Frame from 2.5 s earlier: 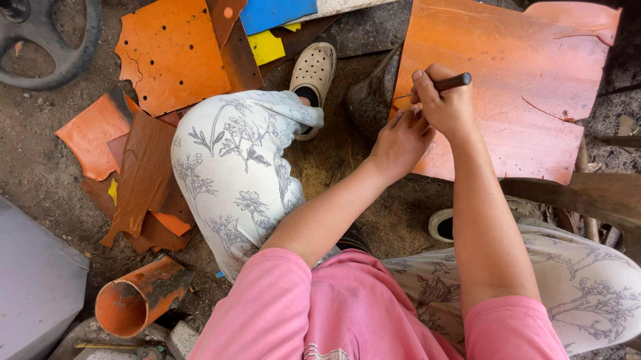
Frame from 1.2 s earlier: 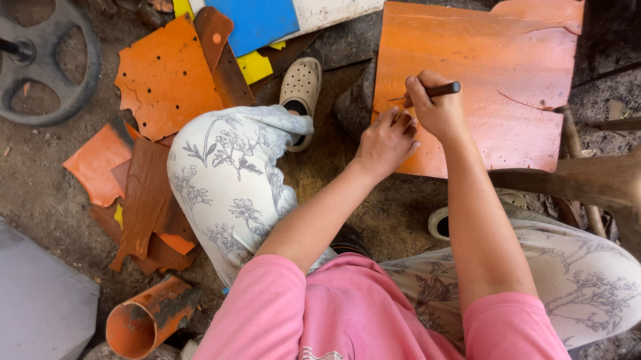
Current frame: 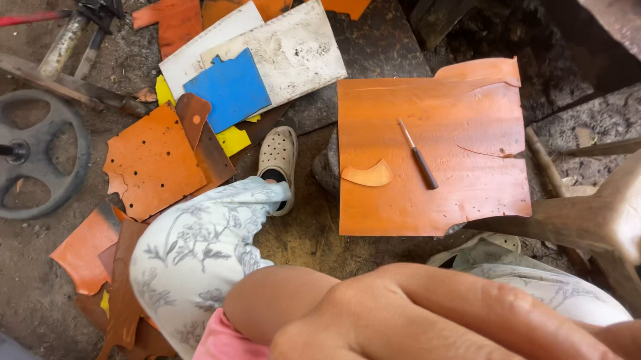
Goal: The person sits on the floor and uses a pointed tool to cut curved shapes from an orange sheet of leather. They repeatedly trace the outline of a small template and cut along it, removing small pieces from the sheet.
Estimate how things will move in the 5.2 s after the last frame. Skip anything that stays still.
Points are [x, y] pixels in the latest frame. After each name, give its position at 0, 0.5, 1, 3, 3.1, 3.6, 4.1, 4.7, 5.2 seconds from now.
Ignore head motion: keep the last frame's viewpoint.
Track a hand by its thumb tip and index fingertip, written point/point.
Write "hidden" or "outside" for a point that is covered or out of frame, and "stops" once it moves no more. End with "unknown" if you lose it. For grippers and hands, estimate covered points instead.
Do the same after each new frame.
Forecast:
awl with dark wooden handle: [419, 157] [419, 157] [419, 157] hidden hidden [393, 146] [431, 135] [390, 117] [424, 119]
small curved orange template: [368, 175] [368, 175] [368, 175] [368, 175] [367, 172] [367, 165] [408, 140] [362, 136] [371, 132]
left hand: [546, 351]/[554, 314] [516, 277]/[521, 252] [601, 227]/[582, 218] [417, 253]/[431, 244] [415, 153]/[426, 139] [337, 159]/[333, 150] [336, 149]/[333, 142] [340, 136]/[339, 128] [348, 133]/[346, 123]

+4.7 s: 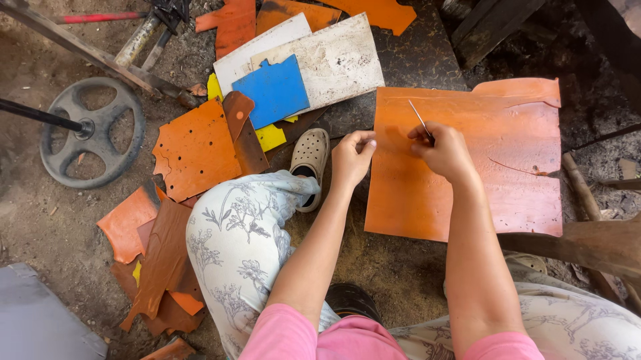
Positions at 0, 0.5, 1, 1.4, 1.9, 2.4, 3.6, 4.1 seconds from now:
awl with dark wooden handle: [426, 128] [459, 132] [442, 142] [431, 144] [430, 144] [514, 126] [484, 202] [484, 171]
small curved orange template: [397, 143] [406, 139] [396, 149] [395, 151] [394, 155] [397, 155] [397, 155] [393, 161]
left hand: [375, 141]/[375, 134] [383, 139]/[382, 129] [368, 146]/[365, 139] [372, 161]/[374, 145] [373, 159]/[374, 149] [349, 109]/[352, 97] [375, 218]/[364, 190] [379, 168]/[365, 148]
right hand: [414, 148]/[415, 135] [436, 131]/[438, 122] [421, 154]/[429, 138] [414, 158]/[421, 143] [414, 161]/[420, 147] [497, 131]/[510, 105] [488, 192]/[491, 186] [469, 175]/[482, 162]

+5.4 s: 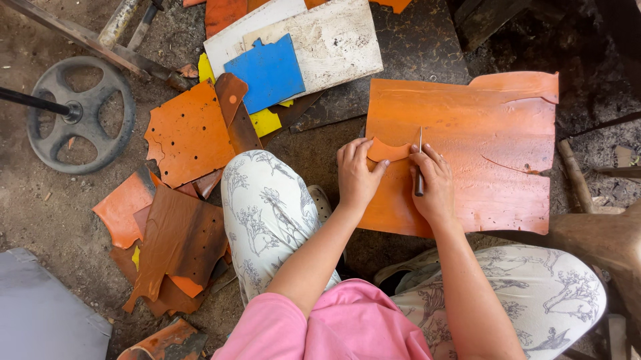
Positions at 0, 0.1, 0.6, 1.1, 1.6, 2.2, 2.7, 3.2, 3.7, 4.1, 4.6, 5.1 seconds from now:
awl with dark wooden handle: [420, 164] [420, 163] [420, 162] [423, 161] [424, 135] [413, 129] [436, 127] [459, 131] [451, 138] [444, 169] [413, 177] [406, 178]
left hand: [387, 163]/[370, 143] [387, 163]/[369, 143] [386, 162]/[368, 142] [395, 170]/[394, 153] [397, 167]/[395, 162] [396, 166]/[396, 156] [395, 164]/[396, 158] [395, 163]/[397, 157] [393, 161]/[396, 158] [389, 154]/[392, 157] [390, 151]/[392, 148] [390, 149]/[394, 150]
right hand: [415, 167]/[414, 155] [414, 167]/[414, 155] [414, 165]/[413, 152] [419, 164]/[417, 152] [415, 124]/[419, 135] [401, 121]/[404, 131] [424, 120]/[431, 131] [444, 121]/[447, 133] [440, 128]/[442, 139] [435, 153]/[439, 166] [403, 164]/[404, 174] [395, 164]/[397, 176]

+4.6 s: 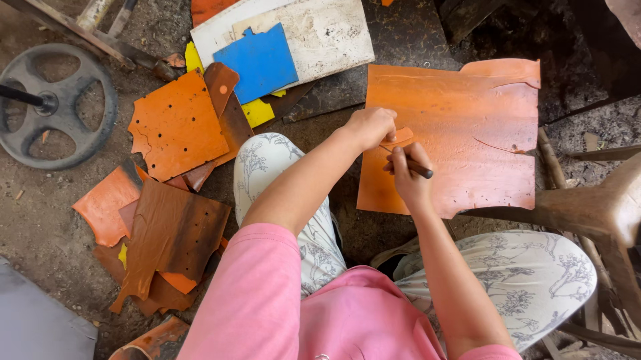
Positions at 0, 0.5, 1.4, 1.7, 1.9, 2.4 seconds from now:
awl with dark wooden handle: [408, 162] [401, 163] [445, 145] [452, 142] [466, 130] [400, 117]
left hand: [384, 139]/[386, 136] [383, 137]/[388, 137] [385, 144]/[380, 139] [380, 148]/[379, 147] [375, 160]/[383, 145] [395, 167]/[391, 152]
right hand: [398, 149]/[399, 160] [391, 150]/[392, 161] [431, 135]/[436, 147] [443, 131]/[446, 141] [451, 117]/[453, 127] [386, 107]/[394, 121]

